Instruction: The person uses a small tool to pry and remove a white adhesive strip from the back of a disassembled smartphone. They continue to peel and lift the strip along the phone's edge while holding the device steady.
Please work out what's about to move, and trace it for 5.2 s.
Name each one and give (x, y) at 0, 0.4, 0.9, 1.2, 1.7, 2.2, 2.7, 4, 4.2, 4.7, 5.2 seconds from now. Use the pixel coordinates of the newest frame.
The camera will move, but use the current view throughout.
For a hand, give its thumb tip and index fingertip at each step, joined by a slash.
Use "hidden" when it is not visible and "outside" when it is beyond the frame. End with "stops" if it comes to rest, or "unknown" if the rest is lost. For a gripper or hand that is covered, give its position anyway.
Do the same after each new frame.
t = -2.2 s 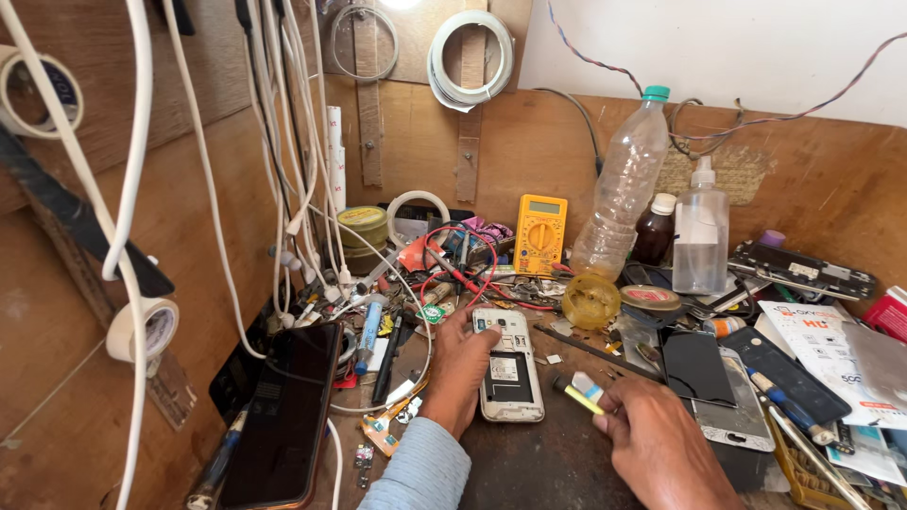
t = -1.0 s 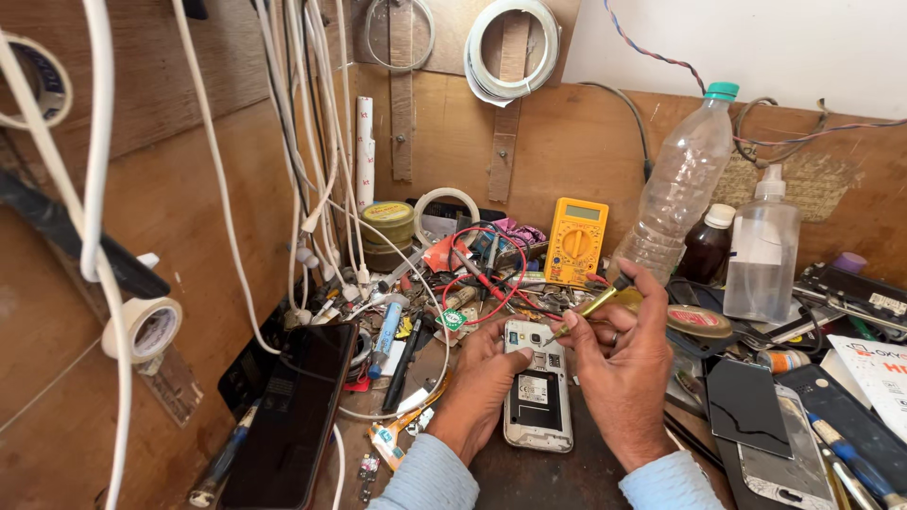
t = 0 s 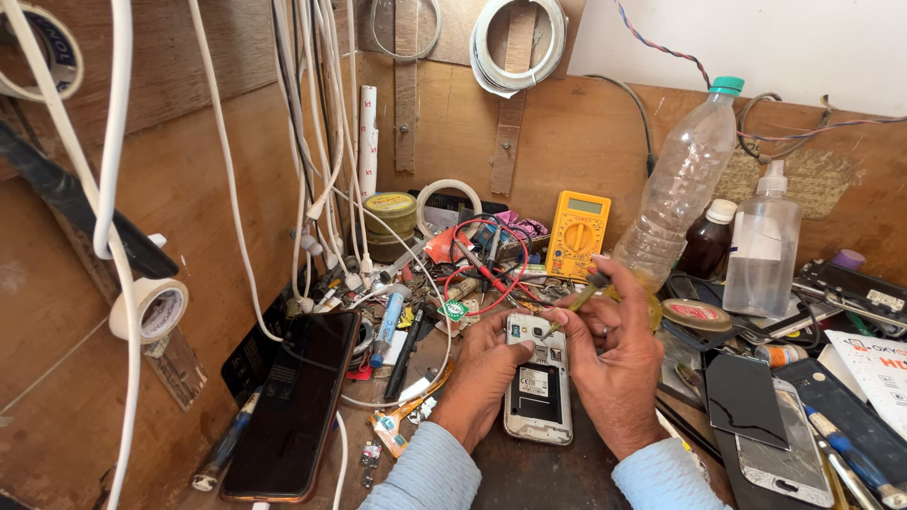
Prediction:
right hand: (560, 314)/(599, 259) (565, 314)/(616, 264) (570, 316)/(622, 260) (563, 316)/(614, 261) (558, 316)/(600, 255) (551, 312)/(593, 252) (551, 314)/(591, 253) (554, 315)/(591, 258) (553, 306)/(590, 254) (572, 302)/(599, 251) (571, 308)/(600, 250)

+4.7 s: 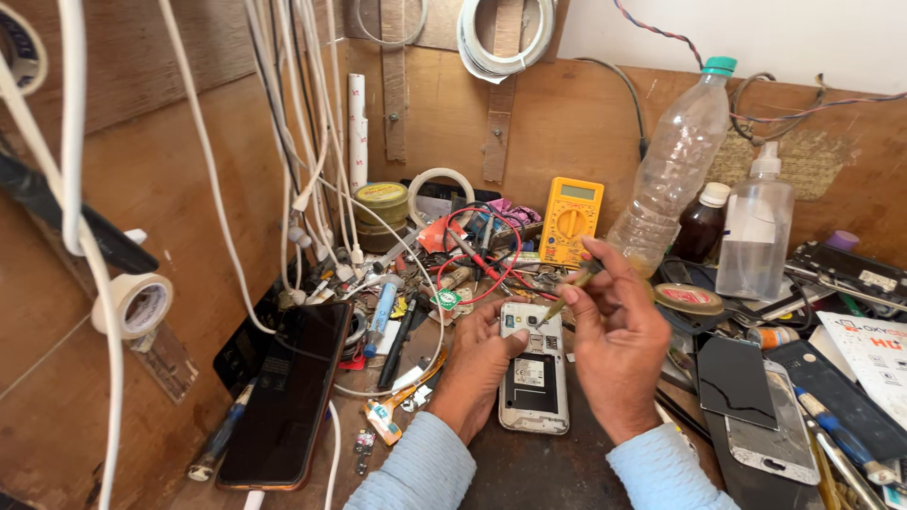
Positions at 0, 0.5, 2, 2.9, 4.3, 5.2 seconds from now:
yellow precision screwdriver: (568, 292) (564, 293) (571, 290) (573, 296) (612, 277) (565, 315)
right hand: (565, 289)/(592, 238) (565, 294)/(593, 237) (563, 291)/(598, 236) (571, 285)/(596, 238) (599, 285)/(639, 229) (558, 325)/(564, 311)

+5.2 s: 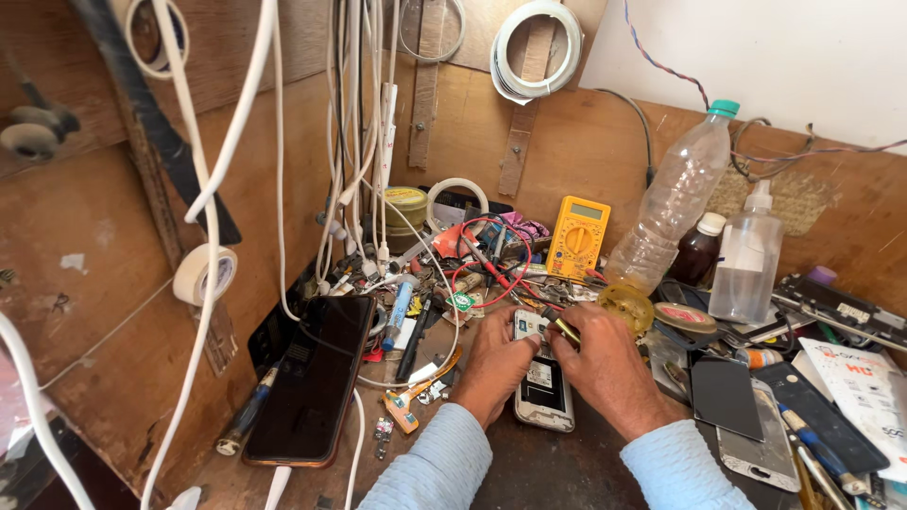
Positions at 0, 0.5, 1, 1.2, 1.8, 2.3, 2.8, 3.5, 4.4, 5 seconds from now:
disassembled white smartphone: (541, 371) (545, 371) (547, 374) (547, 373) (543, 372) (540, 367) (541, 362) (565, 332) (544, 357) (549, 369)
yellow precision screwdriver: (563, 327) (568, 330) (572, 328) (573, 328) (605, 326) (610, 362) hidden hidden (617, 358) hidden
small white and blue pry tool: hidden hidden hidden hidden hidden hidden hidden hidden (623, 375) (590, 343)
left hand: (536, 337)/(523, 309) (539, 338)/(534, 313) (539, 345)/(535, 320) (540, 342)/(536, 316) (536, 339)/(527, 311) (531, 338)/(521, 311) (532, 332)/(525, 306) (506, 284)/(533, 300) (527, 333)/(517, 301) (530, 346)/(525, 308)
right hand: (555, 336)/(562, 324) (560, 335)/(568, 329) (566, 347)/(572, 335) (561, 333)/(568, 332) (590, 332)/(598, 328) (595, 367)/(602, 358) (615, 358)/(622, 348) (614, 348)/(568, 340) (623, 378)/(643, 386) (595, 352)/(600, 342)

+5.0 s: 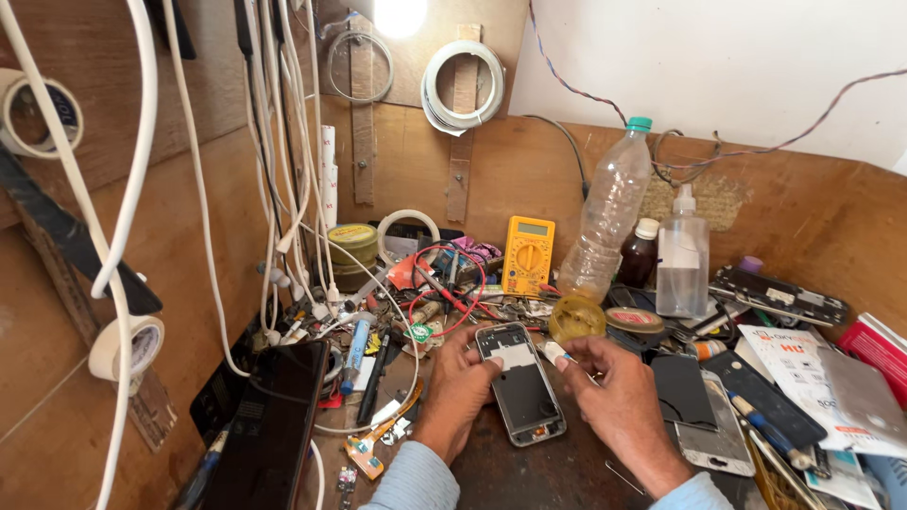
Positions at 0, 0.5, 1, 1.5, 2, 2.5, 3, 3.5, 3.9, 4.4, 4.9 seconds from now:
small white and blue pry tool: (556, 353) (534, 334) (532, 340) (530, 338) (532, 341) (531, 338) (539, 334) (538, 338) (539, 336) (555, 330) (543, 335)
left hand: (499, 363)/(491, 326) (504, 364)/(495, 330) (505, 365)/(503, 331) (504, 370)/(497, 335) (505, 371)/(501, 333) (503, 372)/(497, 333) (508, 370)/(506, 329) stops
right hand: (561, 361)/(565, 350) (535, 337)/(548, 329) (535, 343)/(540, 342) (532, 339)/(541, 341) (535, 340)/(541, 339) (529, 341)/(536, 343) (540, 336)/(542, 336) (539, 341)/(546, 342) (542, 340)/(546, 340) (555, 336)/(560, 326) (544, 342)/(551, 330)

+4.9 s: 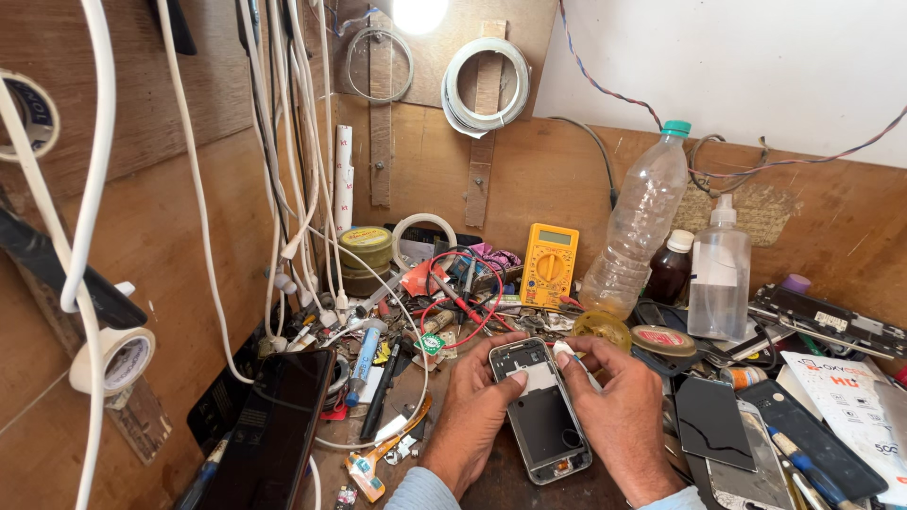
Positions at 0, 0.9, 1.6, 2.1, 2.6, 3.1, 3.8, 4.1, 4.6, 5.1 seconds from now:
right hand: (564, 357)/(571, 345) (554, 354)/(561, 340) (552, 349)/(553, 344) (552, 347)/(554, 348) (550, 348)/(550, 353) (563, 351)/(567, 355) (556, 364)/(564, 354) (558, 362)/(559, 352) (554, 364)/(552, 357) (549, 363)/(550, 365)

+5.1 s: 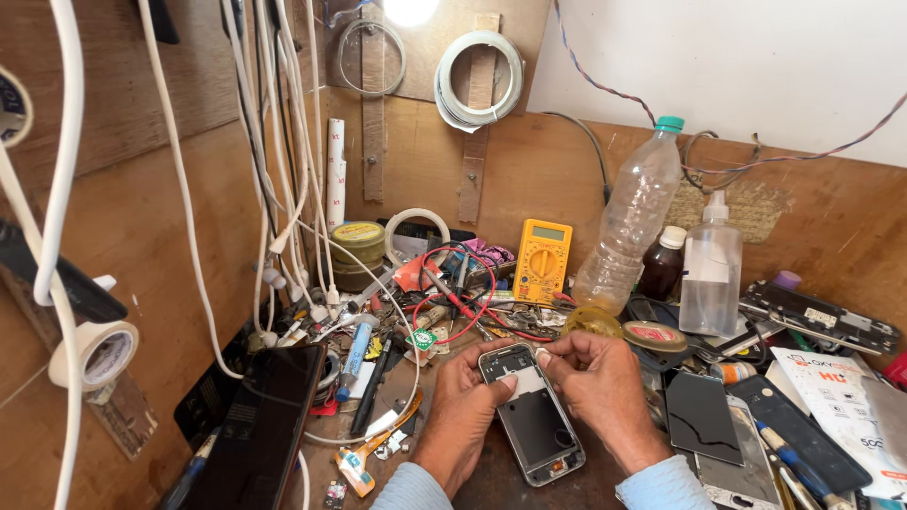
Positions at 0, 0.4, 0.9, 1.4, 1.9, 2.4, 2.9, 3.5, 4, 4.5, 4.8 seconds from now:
disassembled white smartphone: (531, 414) (530, 412) (533, 410) (533, 404) (532, 393) (530, 391) (525, 373) (526, 354) (493, 362) stops
small white and blue pry tool: (541, 354) (540, 352) (548, 344) (559, 347) (562, 356) (560, 354) (564, 345) (558, 338) (532, 339) (554, 328) (554, 324)
left hand: (515, 383)/(514, 345) (514, 381)/(513, 343) (515, 380)/(514, 341) (518, 371)/(515, 331) (515, 366)/(508, 330) (517, 375)/(507, 322) (501, 343)/(499, 325) (515, 337)/(497, 308) (459, 325)/(500, 323) (451, 318)/(509, 315) (447, 318)/(505, 313)
right hand: (542, 358)/(543, 361) (539, 354)/(542, 360) (546, 345)/(549, 348) (549, 344)/(555, 354) (546, 365)/(545, 369) (546, 361)/(546, 367) (543, 357)/(546, 359) (532, 346)/(536, 346) (520, 338)/(510, 358) (545, 328)/(528, 345) (549, 324)/(531, 344)

